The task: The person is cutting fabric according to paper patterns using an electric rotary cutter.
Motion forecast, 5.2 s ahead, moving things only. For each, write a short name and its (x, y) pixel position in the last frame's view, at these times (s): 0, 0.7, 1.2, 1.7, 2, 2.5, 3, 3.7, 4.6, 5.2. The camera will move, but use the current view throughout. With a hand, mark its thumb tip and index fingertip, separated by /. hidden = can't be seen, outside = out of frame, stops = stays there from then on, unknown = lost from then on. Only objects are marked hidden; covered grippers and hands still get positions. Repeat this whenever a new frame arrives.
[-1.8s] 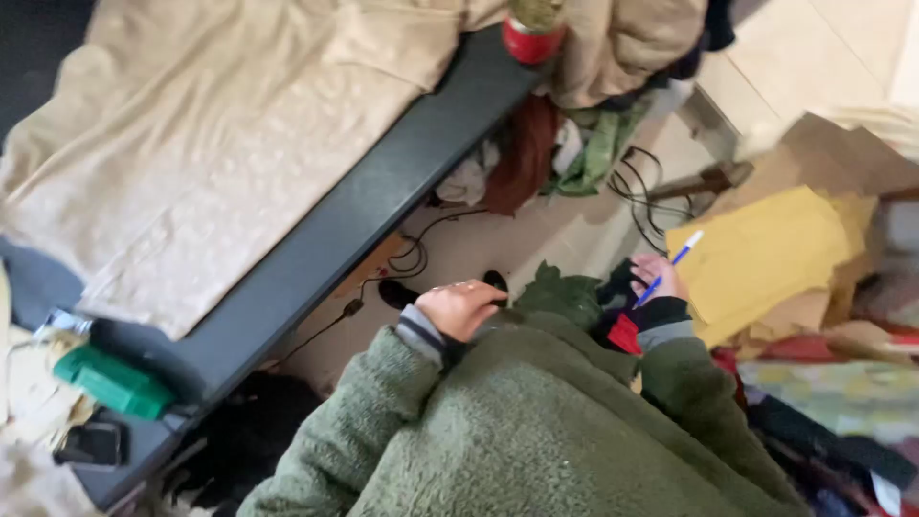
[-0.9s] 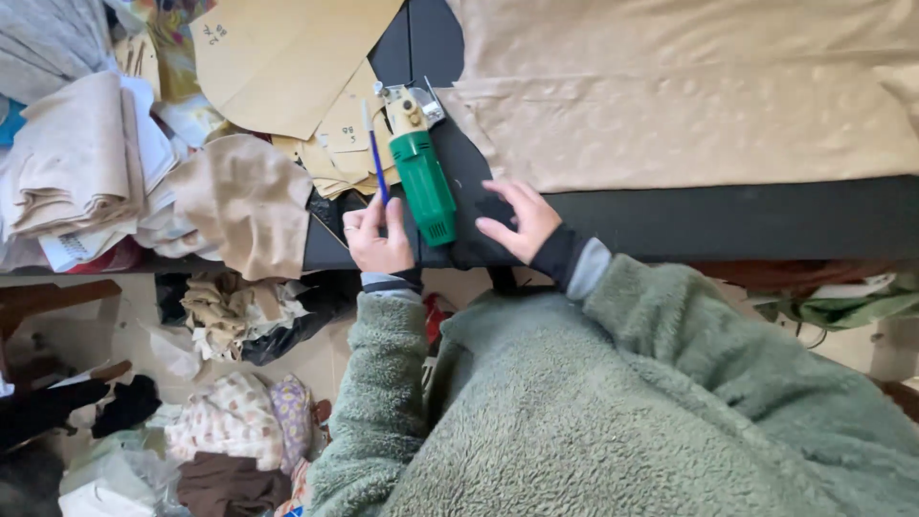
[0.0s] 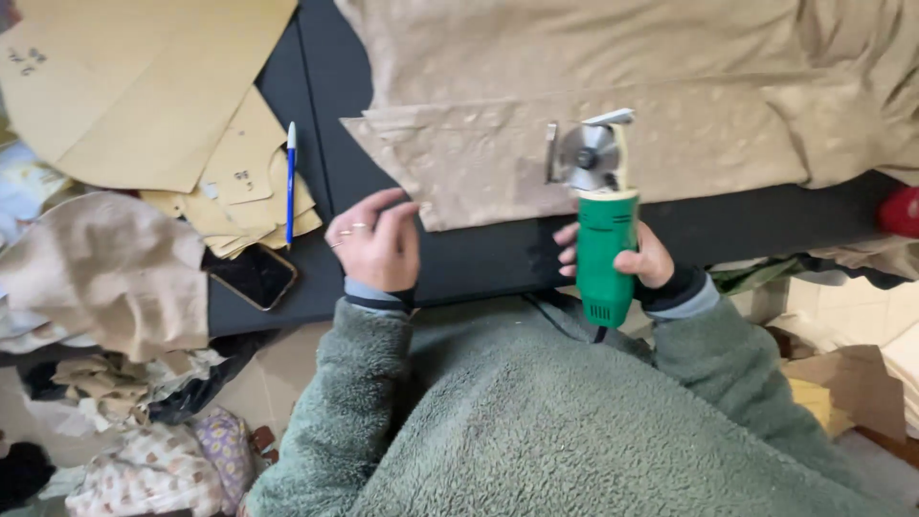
green electric rotary cutter: (605, 227) (762, 279) (754, 259) (751, 218) (755, 192) (758, 139) (781, 82) (742, 37) (637, 39) (576, 48)
left hand: (403, 217)/(412, 207) (660, 238)/(682, 211) (659, 240)/(684, 208) (658, 236)/(681, 204) (660, 232)/(683, 200) (665, 224)/(683, 196) (647, 140)/(657, 87) (645, 138)/(660, 91) (638, 133)/(653, 95) (532, 153)/(540, 133)
right hand: (614, 258)/(575, 210) (721, 284)/(726, 268) (717, 266)/(723, 253) (719, 225)/(723, 214) (723, 199)/(722, 193) (726, 145)/(725, 139) (767, 124)/(765, 81) (769, 83)/(733, 28) (678, 75)/(639, 25) (618, 85)/(584, 41)

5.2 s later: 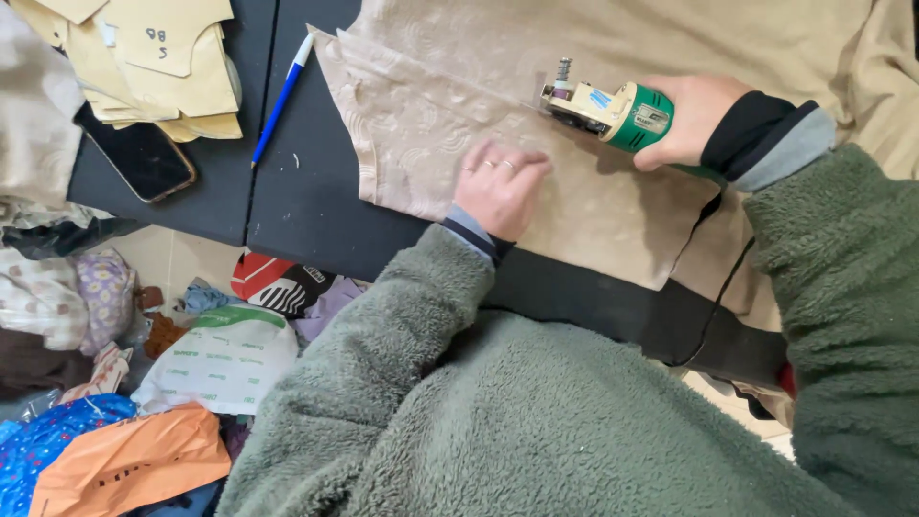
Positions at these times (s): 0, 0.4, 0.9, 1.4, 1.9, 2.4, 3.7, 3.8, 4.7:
green electric rotary cutter: (632, 116) (599, 99) (586, 61) (567, 72) (551, 94) (512, 89) (438, 297) (428, 289) (425, 255)
left hand: (530, 187)/(548, 171) (500, 159)/(504, 117) (513, 187)/(515, 131) (482, 217)/(477, 141) (466, 187)/(431, 120) (472, 166)/(404, 91) (390, 223)/(384, 211) (390, 219)/(381, 207) (375, 211)/(376, 201)
right hand: (641, 165)/(632, 101) (615, 145)/(600, 77) (630, 90)/(586, 38) (614, 92)/(561, 29) (580, 136)/(549, 69) (524, 138)/(518, 86) (407, 315)/(439, 294) (399, 304)/(432, 287) (395, 258)/(427, 242)

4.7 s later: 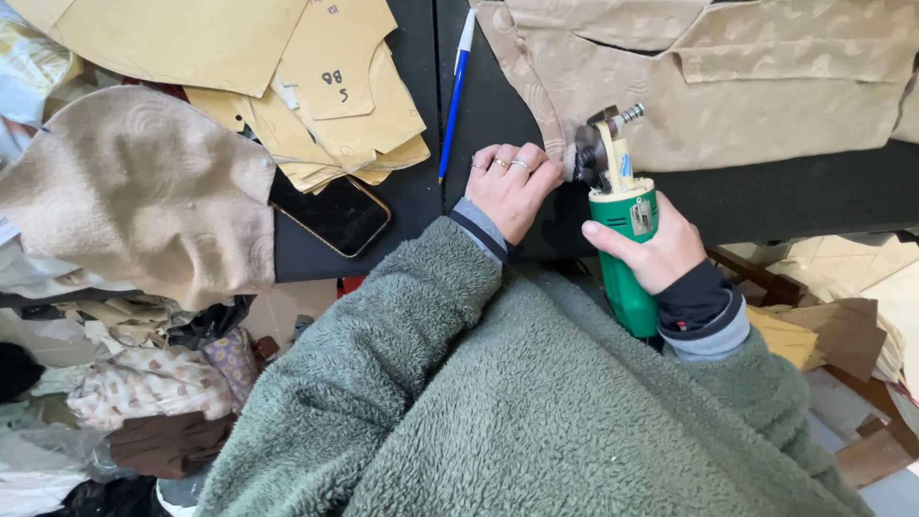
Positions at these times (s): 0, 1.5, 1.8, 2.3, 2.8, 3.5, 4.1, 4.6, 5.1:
green electric rotary cutter: (622, 218) (646, 140) (683, 94) (897, 237) outside (783, 55) (744, 1) (759, 40) (910, 60)
beige fabric scrap strip: (524, 86) (553, 70) (556, 46) outside (544, 14) (557, 90) (559, 62) (524, 214) hidden
left hand: (553, 181)/(555, 169) (517, 140)/(548, 117) (507, 112)/(530, 96) outside (551, 53)/(520, 22) (548, 138)/(551, 93) (537, 144)/(568, 95) (484, 240)/(496, 223) (134, 355)/(85, 354)
right hand: (591, 229)/(614, 203) (609, 146)/(607, 147) (625, 111)/(617, 120) (775, 252)/(774, 220) (832, 252)/(840, 210) (710, 112)/(704, 21) (690, 74)/outside (688, 81)/outside (912, 64)/(900, 52)

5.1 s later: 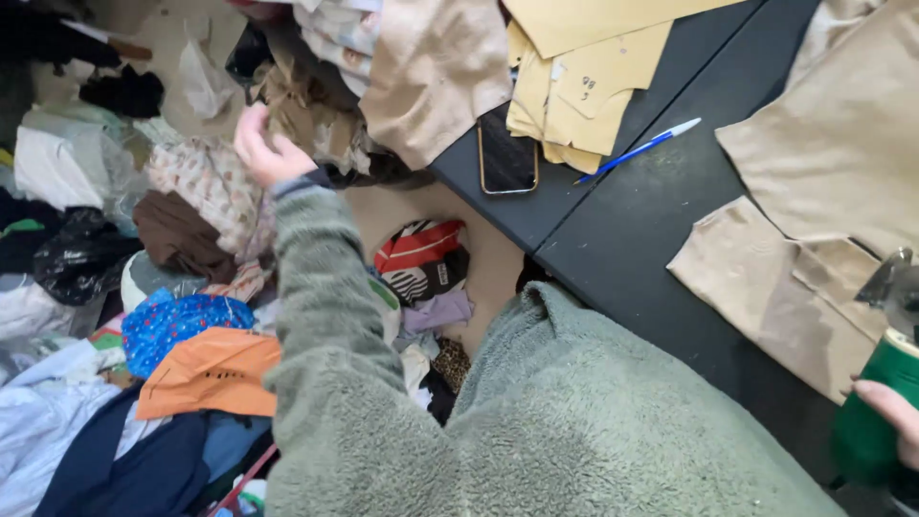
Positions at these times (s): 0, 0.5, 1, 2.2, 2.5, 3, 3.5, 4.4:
green electric rotary cutter: (887, 373) (909, 506) outside outside outside outside outside outside
beige fabric garment panel: hidden hidden hidden outside (849, 301) (751, 322) (745, 318) (766, 313)
left hand: (276, 137)/(260, 110) (689, 225)/(685, 197) (643, 204)/(654, 170) (842, 126)/(856, 99) (671, 236)/(678, 232) (644, 237)/(642, 214) (652, 217)/(654, 190) (598, 256)/(625, 239)
right hand: (895, 400)/(893, 388) (815, 473)/outside (817, 451)/(905, 498) outside outside (892, 404)/(897, 399) (867, 390)/(889, 389) outside/(890, 449)

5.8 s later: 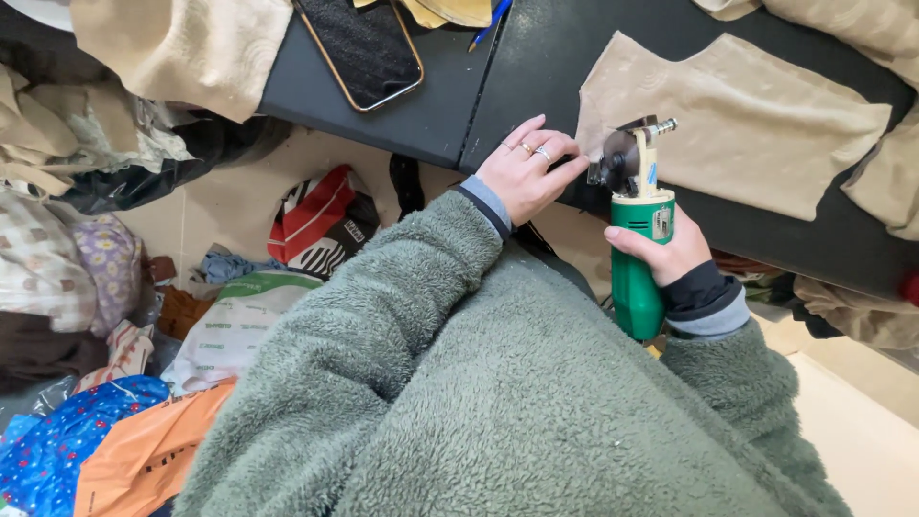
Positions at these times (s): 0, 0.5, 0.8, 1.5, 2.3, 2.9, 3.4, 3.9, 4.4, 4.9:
green electric rotary cutter: (639, 227) (660, 185) (670, 149) (751, 153) (813, 216) (779, 238) stops
beige embossed fabric template piece: (854, 29) (854, 29) (854, 29) (854, 29) (854, 29) (854, 29) outside (851, 74) (746, 135) (701, 143)
beige fabric garment panel: (732, 126) (745, 112) (756, 105) (762, 113) (762, 113) (762, 113) (762, 113) (762, 113) hidden hidden
small beige fabric scrap: hidden (590, 121) (593, 112) (344, 180) hidden hidden hidden hidden hidden hidden
left hand: (560, 173)/(583, 157) (560, 170)/(583, 149) (559, 168)/(582, 151) (338, 204)/(338, 211) (665, 82)/(668, 66) outside outside (538, 67)/(575, 63) (481, 143)/(508, 129) (509, 146)/(498, 134)
right hand: (614, 235)/(628, 215) (632, 205)/(642, 172) (642, 181)/(648, 141) (719, 200)/(723, 161) (785, 229)/(869, 234) (854, 120)/(883, 105) (881, 48)/(907, 40) (828, 203)/(844, 208) (756, 248)/(736, 241) (702, 229)/(719, 225)

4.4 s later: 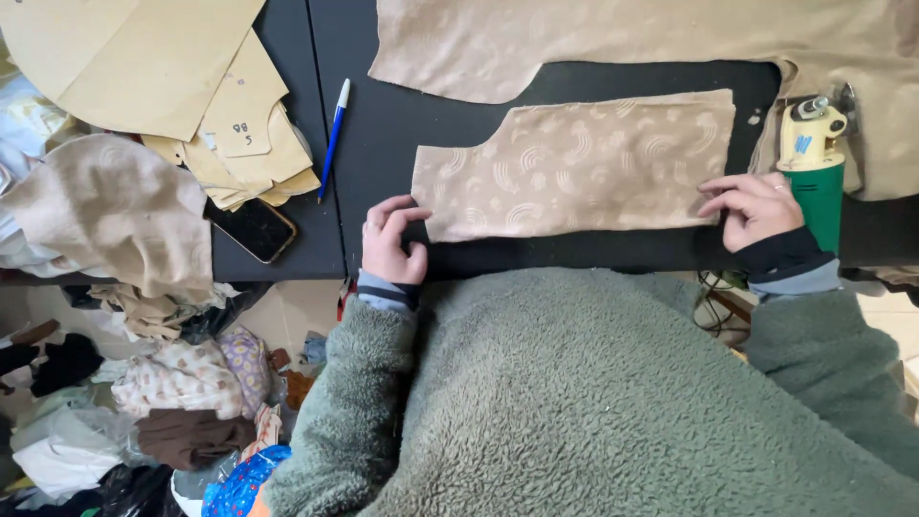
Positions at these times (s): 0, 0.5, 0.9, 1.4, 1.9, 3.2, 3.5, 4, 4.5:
blue pen with white cap: (333, 139) (333, 139) (333, 139) (333, 139) (358, 158) (635, 199) (620, 191) (617, 193) (624, 242)
beige embossed fabric template piece: (574, 169) (556, 185) (532, 205) (581, 192) (503, 210) stops
roll of masking tape: hidden hidden hidden hidden hidden (513, 258) (511, 258) (509, 255) (488, 244)
left hand: (415, 244)/(426, 227) (450, 228)/(444, 220) (418, 219)/(405, 205) (466, 249)/(458, 228) (346, 242)/(332, 240) (499, 269)/(492, 270) (504, 275)/(490, 272) (502, 274)/(490, 272) (496, 264)/(481, 259)
right hand: (734, 211)/(707, 214) (673, 214)/(691, 201) (680, 223)/(695, 214) (646, 169)/(670, 137) (369, 149)/(357, 144) (528, 236)/(557, 234) (519, 219)/(540, 232) (514, 213)/(534, 231) (541, 196)/(529, 183)

